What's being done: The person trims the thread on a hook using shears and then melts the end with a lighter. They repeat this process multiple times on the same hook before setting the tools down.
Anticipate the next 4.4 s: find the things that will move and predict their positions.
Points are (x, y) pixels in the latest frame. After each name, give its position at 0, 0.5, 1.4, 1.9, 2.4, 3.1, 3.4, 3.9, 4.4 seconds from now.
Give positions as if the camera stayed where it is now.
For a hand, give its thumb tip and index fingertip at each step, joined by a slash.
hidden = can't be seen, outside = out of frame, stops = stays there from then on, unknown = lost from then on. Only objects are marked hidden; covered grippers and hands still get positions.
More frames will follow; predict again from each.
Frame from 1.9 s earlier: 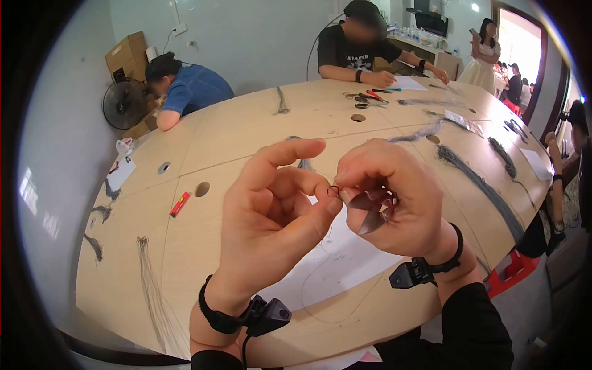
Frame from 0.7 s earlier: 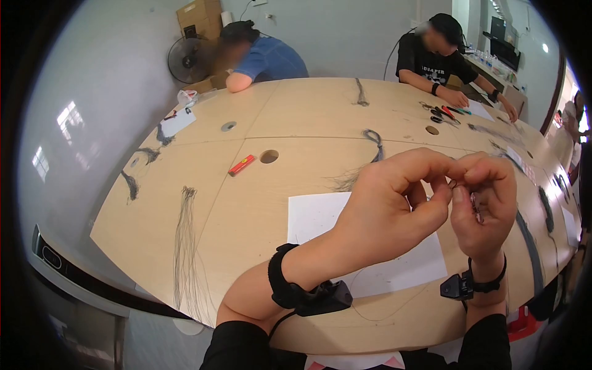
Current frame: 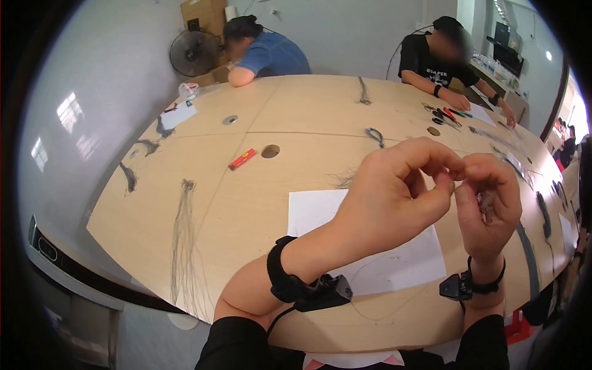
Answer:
pink thread shears: (484, 203) (485, 207) (487, 210) (474, 217) (487, 210) (481, 193) (473, 196) (469, 197) (462, 199)
left hand: (445, 186)/(453, 168) (448, 183)/(452, 159) (449, 183)/(450, 158) (452, 194)/(459, 171) (455, 193)/(462, 175) (455, 183)/(452, 144) (456, 192)/(454, 147) (455, 192)/(451, 146) (451, 192)/(444, 140)
right hand: (461, 187)/(471, 167) (453, 195)/(477, 172) (457, 195)/(480, 173) (454, 203)/(477, 186) (452, 203)/(479, 171) (454, 216)/(461, 168) (454, 221)/(460, 173) (453, 230)/(460, 178) (447, 225)/(459, 179)

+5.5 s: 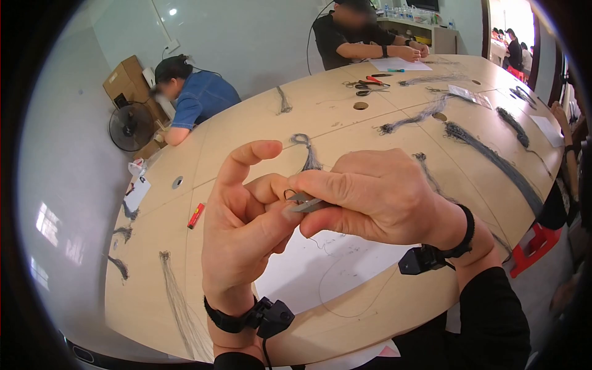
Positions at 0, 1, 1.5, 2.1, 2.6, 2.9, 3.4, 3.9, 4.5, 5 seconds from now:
metal hook with thread: (290, 194) (323, 197) (282, 182) (297, 188) (297, 187) (296, 187) (296, 188) (294, 185) (324, 194) (312, 192)
pink thread shears: (314, 202) (361, 209) (339, 188) (326, 194) (324, 193) (324, 192) (324, 193) (322, 184) (361, 189) (357, 212)
left hand: (294, 204)/(274, 145) (320, 207)/(303, 163) (286, 194)/(270, 178) (295, 200)/(290, 182) (294, 194)/(291, 178) (295, 195)/(291, 177) (297, 195)/(295, 175) (296, 196)/(295, 173) (321, 205)/(298, 163) (314, 200)/(285, 152)
right hand: (316, 223)/(298, 186) (338, 205)/(335, 182) (322, 224)/(327, 196) (319, 227)/(333, 198) (320, 224)/(332, 198) (318, 223)/(331, 199) (320, 226)/(329, 196) (321, 221)/(325, 186) (344, 197)/(343, 184) (341, 198)/(337, 192)

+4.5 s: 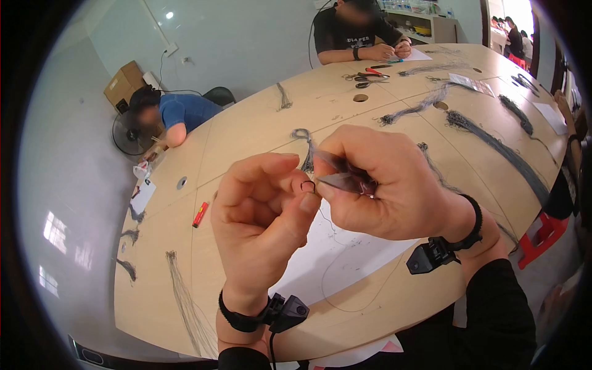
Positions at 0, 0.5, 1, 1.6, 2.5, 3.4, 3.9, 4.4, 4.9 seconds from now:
metal hook with thread: (309, 186) (297, 184) (290, 180) (278, 174) (261, 164) (251, 171) (246, 164) (243, 161) (250, 161)
pink thread shears: (352, 180) (348, 204) (368, 166) (357, 185) (347, 203) stops
white and red lighter with black top: hidden hidden hidden hidden hidden (307, 147) (302, 141) (299, 137) (301, 156)
left hand: (306, 197)/(282, 156) (300, 193)/(270, 146) (294, 189)/(252, 135) (305, 189)/(261, 132) (259, 177)/(227, 127) (252, 187)/(225, 136) (245, 181)/(217, 133) (239, 180)/(216, 133) (253, 173)/(229, 133)
right hand: (329, 189)/(328, 176) (327, 189)/(320, 183) (337, 176)/(329, 164) (330, 179)/(329, 172) (355, 177)/(360, 172) (270, 176)/(272, 162) (283, 128)/(273, 137) (297, 106)/(269, 124) (318, 88)/(295, 176)

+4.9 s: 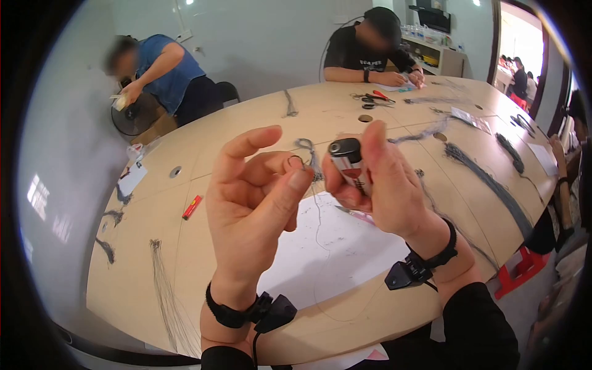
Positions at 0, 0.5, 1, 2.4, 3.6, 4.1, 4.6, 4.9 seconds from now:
metal hook with thread: (297, 161) (305, 164) (305, 164) (313, 168) (325, 175) (330, 181) (324, 177) (328, 183)
white and red lighter with black top: (352, 165) (346, 177) (341, 181) (377, 161) (392, 149) (374, 158) (381, 153) (376, 160)
left hand: (301, 173)/(277, 130) (307, 176)/(282, 130) (303, 174)/(281, 125) (314, 183)/(281, 130) (323, 184)/(292, 130) (335, 190)/(312, 137) (324, 184)/(299, 141) (330, 191)/(308, 146)
right hand: (384, 111)/(335, 182) (352, 134)/(343, 190) (344, 141)/(341, 194) (341, 177)/(343, 164) (355, 165)/(355, 164) (345, 176)/(348, 179) (342, 167)/(344, 164) (339, 179)/(343, 171)

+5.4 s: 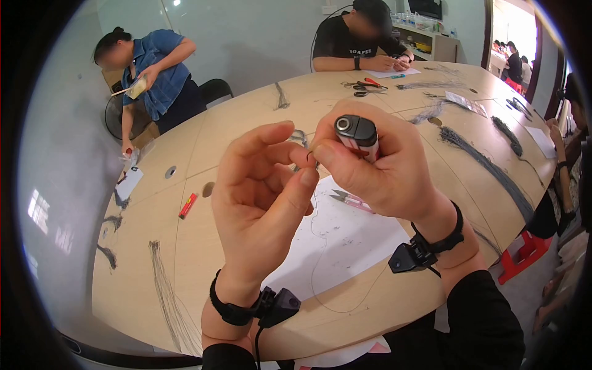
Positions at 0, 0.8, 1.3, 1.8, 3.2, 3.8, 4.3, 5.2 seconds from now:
white and red lighter with black top: (358, 138) (360, 139) (365, 131) (349, 156) (344, 128) (321, 266) (290, 292) (366, 234)
left hand: (312, 170)/(290, 133) (317, 174)/(310, 160) (314, 169)/(309, 160) (315, 171)/(311, 166) (136, 121)/(160, 94) unknown
right hand: (326, 153)/(328, 151) (328, 150)/(329, 149) (338, 147)/(331, 145) (330, 164)/(327, 150) (312, 160)/(307, 156) (313, 283)/(308, 283) (289, 308)/(287, 300) (372, 243)/(370, 235)

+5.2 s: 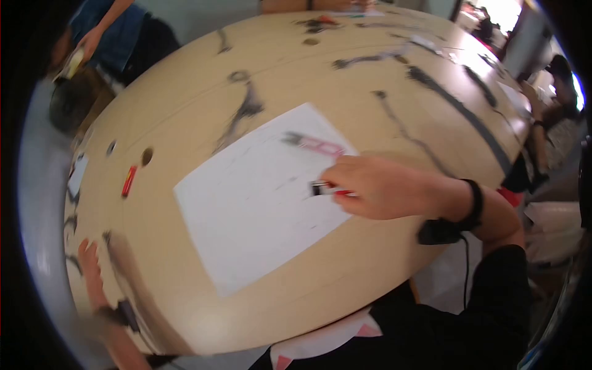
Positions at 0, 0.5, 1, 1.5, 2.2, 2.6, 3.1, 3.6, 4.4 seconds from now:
metal hook with thread: hidden hidden hidden hidden (212, 61) (223, 74) (239, 80) (237, 71) hidden
white and red lighter with black top: (333, 189) (331, 176) stops
left hand: (92, 247)/(88, 241) (35, 186)/(39, 152) (105, 62)/(127, 21) (102, 93)/(115, 56) (211, 100)/(242, 88) (236, 107)/(249, 108) (252, 112)/(255, 108) (230, 96)/(252, 93) (45, 122)/(55, 100)
right hand: (342, 201)/(337, 189) (347, 163)/(349, 153) (404, 134)/(404, 131) (394, 114)/(397, 113) (217, 51)/(229, 57) (276, 47)/(253, 56) (276, 51)/(270, 63) (259, 82)/(249, 80) (349, 367)/(337, 356)

